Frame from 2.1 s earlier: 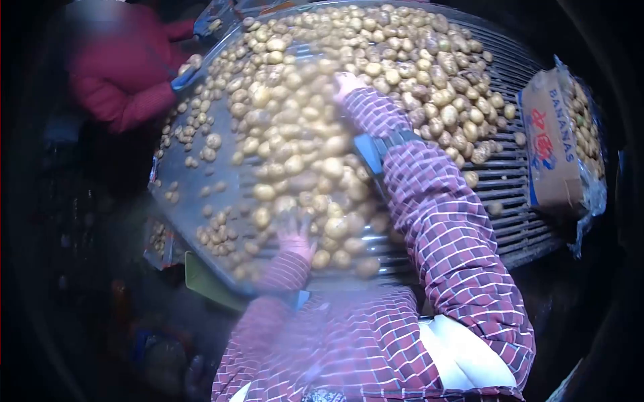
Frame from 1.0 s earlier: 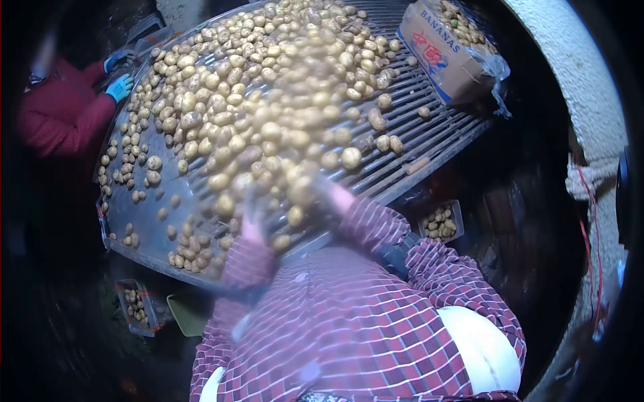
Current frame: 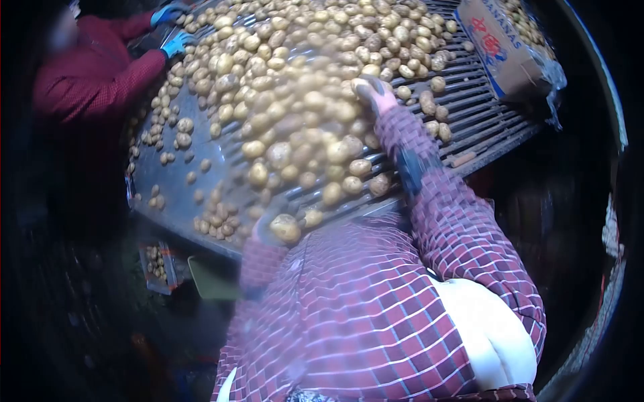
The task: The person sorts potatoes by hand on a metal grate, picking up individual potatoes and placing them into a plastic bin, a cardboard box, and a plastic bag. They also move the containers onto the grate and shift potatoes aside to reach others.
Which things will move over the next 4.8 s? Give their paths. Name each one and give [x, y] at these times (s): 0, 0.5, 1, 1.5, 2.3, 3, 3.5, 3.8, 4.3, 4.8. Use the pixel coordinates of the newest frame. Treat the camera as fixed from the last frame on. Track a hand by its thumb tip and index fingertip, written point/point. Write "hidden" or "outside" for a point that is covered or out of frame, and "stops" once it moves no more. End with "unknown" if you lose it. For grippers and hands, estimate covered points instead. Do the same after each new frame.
large yellow potato: [285, 228] [257, 243] [244, 256] [329, 258] [415, 253] hidden hidden hidden hidden hidden
handful of yellow potatoes: [361, 88] [290, 161] [228, 235] [319, 167] [430, 244] hidden hidden hidden hidden hidden
pair of yellow potatoes: hidden hidden hidden hidden hidden hidden [397, 138] [387, 126] [452, 228] hidden
left hand: [276, 203]/[288, 197] [241, 228]/[260, 215] [221, 236]/[231, 220] [331, 183]/[307, 151] [360, 210]/[362, 201] [315, 211]/[320, 200] [292, 207]/[293, 197] [282, 206]/[285, 201] [295, 204]/[294, 195] [296, 201]/[297, 192]
right hand: [358, 84]/[354, 79] [270, 171]/[271, 156] [237, 240]/[227, 207] [329, 156]/[299, 153] [417, 269]/[411, 260] [444, 220]/[441, 214] [386, 158]/[392, 142] [382, 137]/[391, 115] [459, 223]/[453, 213] [452, 229]/[456, 226]

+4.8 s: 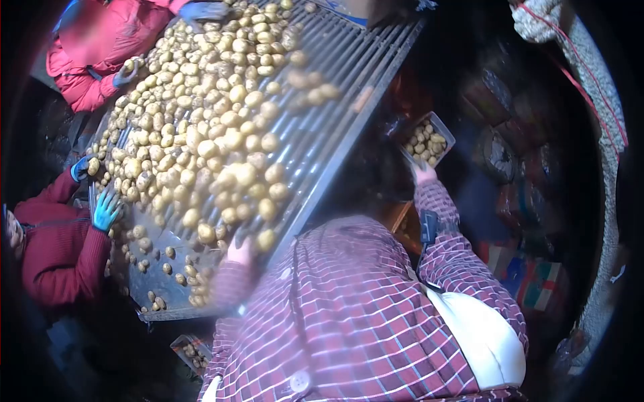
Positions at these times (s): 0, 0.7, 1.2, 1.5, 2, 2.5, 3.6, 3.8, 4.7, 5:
round yellow potato: [206, 233] [206, 233] [206, 233] [205, 234] [216, 240] [212, 265] [262, 193] [277, 207] [422, 199] hidden
medium yellow potato: hidden hidden hidden hidden hidden hidden [238, 210] [252, 206] [427, 216] hidden
left hand: [251, 237]/[248, 230] [236, 247]/[236, 239] [240, 242]/[238, 237] [210, 241]/[191, 237] [204, 248]/[205, 236] [206, 265]/[205, 260] [165, 154]/[150, 154] [175, 169]/[163, 164] [272, 158]/[266, 138] [262, 177]/[255, 152]
right hand: [410, 165]/[413, 160] [271, 182]/[263, 174] [229, 150]/[220, 128] [259, 169]/[243, 164] [187, 165]/[177, 150] [185, 172]/[179, 156] [249, 196]/[238, 185] [254, 210]/[248, 198] [437, 202]/[420, 197] [421, 219]/[420, 217]

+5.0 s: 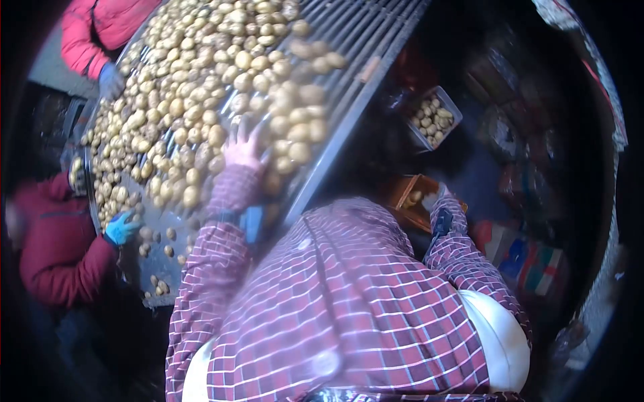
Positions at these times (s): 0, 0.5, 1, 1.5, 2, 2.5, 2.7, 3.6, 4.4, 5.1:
large brown potato: hidden hidden hidden hidden [187, 253] [208, 268] [208, 270] [415, 152] hidden hidden
left hand: [268, 151]/[260, 126] [236, 230]/[216, 221] [213, 237]/[195, 230] [203, 156]/[198, 144] [175, 258]/[179, 245] [191, 288]/[194, 268] [192, 290]/[194, 268] [224, 213]/[219, 204] [234, 228]/[220, 219] [225, 243]/[213, 236]
right hand: [429, 195]/[428, 192] [276, 109]/[277, 86] [273, 172]/[261, 154] [320, 94]/[323, 73] [290, 130]/[285, 114] [212, 214]/[203, 213] [220, 215]/[213, 208] [421, 136]/[411, 137] [304, 111]/[299, 99] [231, 192]/[228, 185]

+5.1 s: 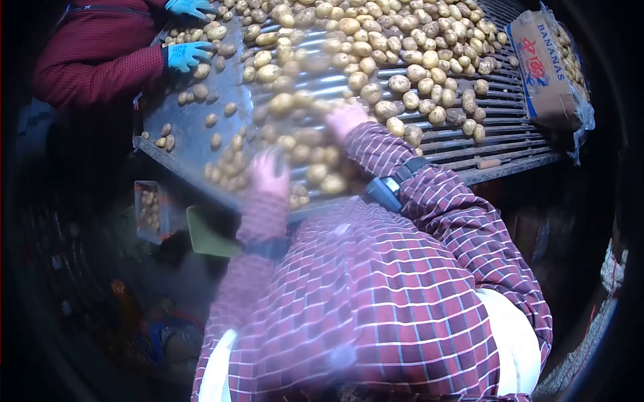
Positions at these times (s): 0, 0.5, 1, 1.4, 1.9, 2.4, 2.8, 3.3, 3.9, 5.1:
handful of small potatoes: hidden hidden [235, 203] [252, 220] [205, 230] [141, 202] hidden hidden hidden hidden
left hand: [286, 160]/[283, 145] [299, 144]/[298, 127] [216, 193]/[235, 177] [229, 216]/[254, 192] [188, 235]/[195, 224] [143, 193]/[141, 190] [241, 170]/[228, 155] [241, 179]/[229, 163] stops
right hand: [333, 130]/[333, 123] [362, 131]/[360, 114] [316, 146]/[317, 132] [282, 177]/[275, 158] [301, 171]/[298, 155] [329, 165]/[328, 150] [400, 159]/[421, 137] [363, 150]/[363, 123] [322, 43]/[321, 30] [414, 85]/[415, 67]

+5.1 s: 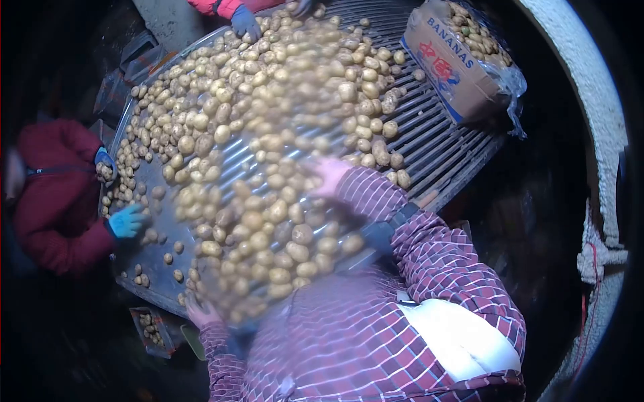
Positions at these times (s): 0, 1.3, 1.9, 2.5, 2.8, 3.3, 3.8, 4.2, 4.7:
large tan potato: hidden hidden [255, 237] [250, 239] [252, 238] [255, 234] [255, 199] [258, 223] [264, 229]
left hand: [205, 301]/[192, 294] [205, 301]/[190, 292] [268, 242]/[258, 225] [241, 249]/[251, 243] [248, 244]/[260, 238] [241, 233]/[258, 231] [244, 201]/[270, 187] [253, 229]/[268, 221] [292, 235]/[279, 213]
right hand: [308, 183]/[307, 159] [271, 136]/[272, 117] [317, 141]/[320, 119] [360, 94]/[354, 80] [361, 127]/[357, 111] [378, 81]/[382, 72] [348, 126]/[340, 111] [383, 102]/[386, 90] [386, 106]/[378, 105]

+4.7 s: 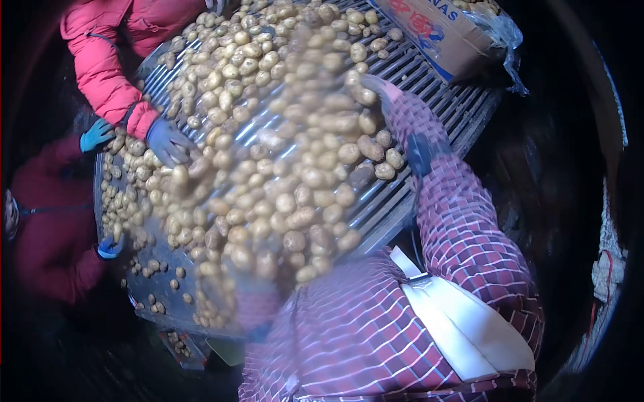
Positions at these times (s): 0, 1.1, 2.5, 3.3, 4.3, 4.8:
large tan potato: [241, 258] [303, 290] hidden hidden hidden hidden
oval brown potato: [266, 265] [312, 305] hidden hidden hidden hidden
double handful of potatoes: hidden hidden hidden [287, 281] [276, 272] [234, 349]
left hand: [270, 260]/[255, 235] [290, 290]/[309, 276] [318, 294]/[327, 293] [293, 300]/[266, 289] [275, 290]/[251, 255] [243, 372]/[218, 341]
right hand: [359, 81]/[350, 80] [317, 289]/[326, 265] [394, 267]/[393, 258] [313, 265]/[308, 259] [281, 267]/[264, 252] [236, 358]/[222, 344]

